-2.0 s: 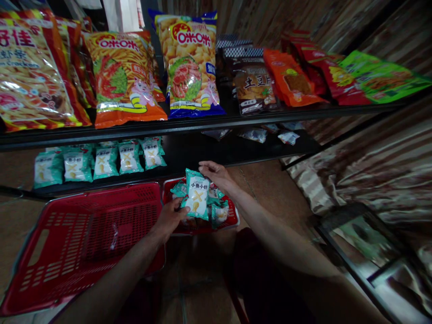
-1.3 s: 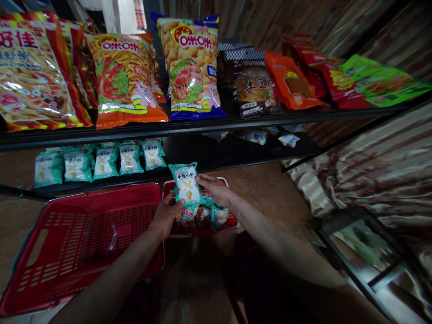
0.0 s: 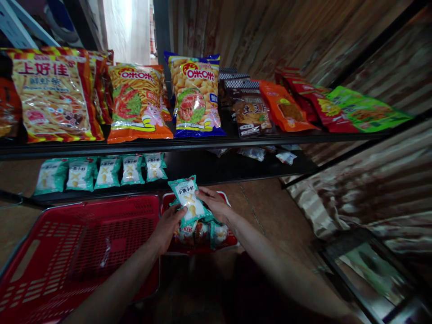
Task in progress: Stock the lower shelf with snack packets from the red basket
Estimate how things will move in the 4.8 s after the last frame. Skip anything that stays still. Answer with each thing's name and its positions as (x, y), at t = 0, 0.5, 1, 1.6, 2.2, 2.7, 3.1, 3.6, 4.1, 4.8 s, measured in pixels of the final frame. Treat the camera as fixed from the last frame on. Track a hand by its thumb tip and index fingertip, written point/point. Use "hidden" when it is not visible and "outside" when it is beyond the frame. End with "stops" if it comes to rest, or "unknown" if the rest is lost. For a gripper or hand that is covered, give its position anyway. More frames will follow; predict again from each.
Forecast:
teal and white snack packet: (188, 200) (187, 203) (185, 206) (179, 202) (179, 199) (180, 197) (180, 197) (186, 190) (184, 191) (180, 197)
left hand: (189, 207)/(190, 204) (185, 202)/(187, 199) (181, 201)/(184, 201) (176, 199)/(178, 196) (175, 197)/(177, 196) (174, 195)/(175, 194) (167, 192)/(169, 192) (169, 193)/(167, 192) (163, 186)/(169, 185) (163, 188)/(162, 190)
right hand: (195, 192)/(192, 190) (193, 195)/(190, 192) (191, 196)/(188, 193) (192, 199)/(189, 196) (192, 209)/(192, 200) (193, 210)/(193, 195) (193, 210)/(192, 196) (200, 199)/(200, 195) (205, 199)/(198, 197) (195, 211)/(188, 211)

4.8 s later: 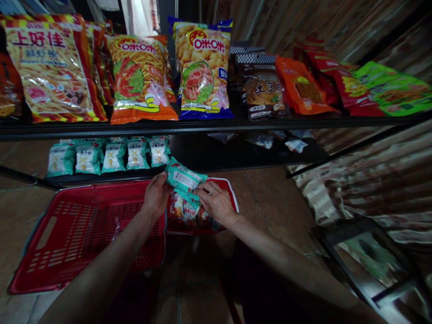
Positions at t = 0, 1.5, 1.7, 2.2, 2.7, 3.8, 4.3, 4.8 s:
teal and white snack packet: (184, 181) (197, 206) (196, 202) (206, 185) (205, 184) (191, 170) (187, 176) (188, 177)
left hand: (168, 172)/(167, 174) (188, 185)/(185, 187) (186, 182)/(188, 185) (194, 193)/(193, 193) (193, 195)/(189, 193) (188, 189)/(185, 186) (185, 182)/(184, 178) (189, 186)/(183, 175)
right hand: (199, 195)/(193, 194) (200, 181)/(199, 185) (203, 178)/(203, 181) (219, 169)/(220, 172) (219, 170)/(221, 172) (204, 180)/(207, 178) (201, 184)/(203, 182) (203, 189)/(198, 169)

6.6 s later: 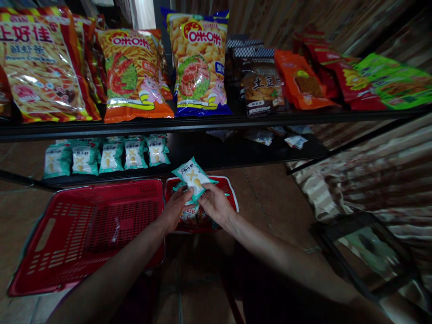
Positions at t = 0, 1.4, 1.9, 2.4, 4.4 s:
teal and white snack packet: (194, 179) (199, 192) (197, 175) (203, 167) hidden
right hand: (202, 185)/(200, 178) (200, 175)/(200, 177) (200, 176)/(201, 172) (202, 170)/(207, 165) unknown

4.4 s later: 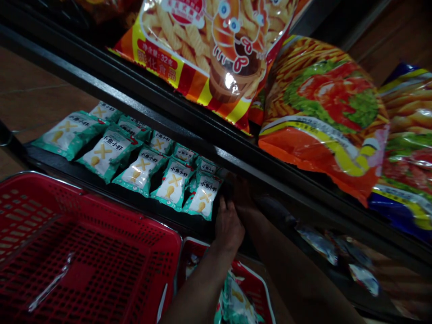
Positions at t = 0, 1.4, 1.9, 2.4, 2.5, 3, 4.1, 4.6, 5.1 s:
teal and white snack packet: hidden hidden hidden hidden hidden (248, 323) outside outside outside
left hand: (233, 217)/(230, 197) (230, 199)/(230, 183) (229, 203)/(229, 184) (228, 206)/(233, 194) (234, 212)/(241, 204) outside/(232, 296) outside/(270, 299) outside/(256, 299) outside/(301, 323)

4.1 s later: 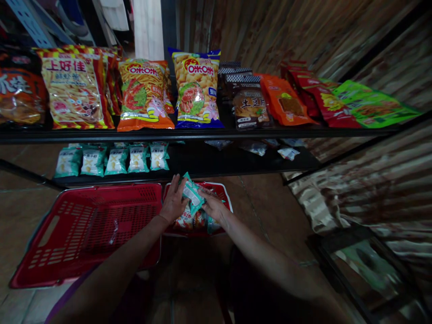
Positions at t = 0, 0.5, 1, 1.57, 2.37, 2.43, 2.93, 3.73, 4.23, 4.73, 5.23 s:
teal and white snack packet: (192, 193) (190, 192) (194, 198) (200, 193) (201, 193) (201, 193) (200, 196) (182, 184) stops
left hand: (187, 197)/(187, 180) (184, 186)/(180, 183) (194, 186)/(190, 179) (200, 195)/(196, 190) (195, 194)/(194, 192) (195, 195)/(194, 193) (199, 196)/(198, 191) (183, 184)/(181, 183) (180, 183)/(179, 181) (179, 179)/(176, 180) (184, 183)/(180, 183)

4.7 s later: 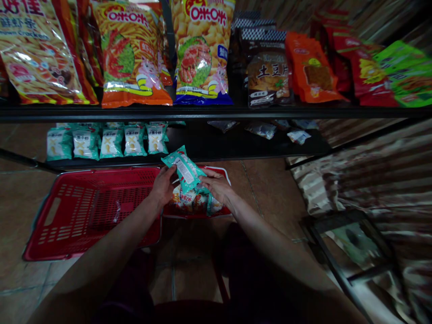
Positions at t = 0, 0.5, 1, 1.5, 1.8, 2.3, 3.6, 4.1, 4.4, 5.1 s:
teal and white snack packet: (184, 169) (185, 168) (184, 170) (185, 172) (186, 170) (189, 165) (185, 176) (184, 179) (188, 172) (190, 169)
left hand: (178, 165)/(176, 165) (184, 169)/(180, 168) (185, 172)/(182, 170) (187, 174)/(186, 171) (188, 176)/(185, 167) (184, 172)/(185, 166) (170, 160)/(169, 161) (171, 162)/(169, 164) (181, 170)/(182, 167) (187, 178)/(185, 168)
right hand: (198, 177)/(200, 171) (197, 179)/(199, 171) (196, 175)/(197, 164) (196, 178)/(191, 168) (198, 178)/(191, 169) (189, 182)/(192, 165) (193, 185)/(192, 171) (192, 187)/(190, 173) (194, 181)/(193, 171) (195, 179)/(194, 171)

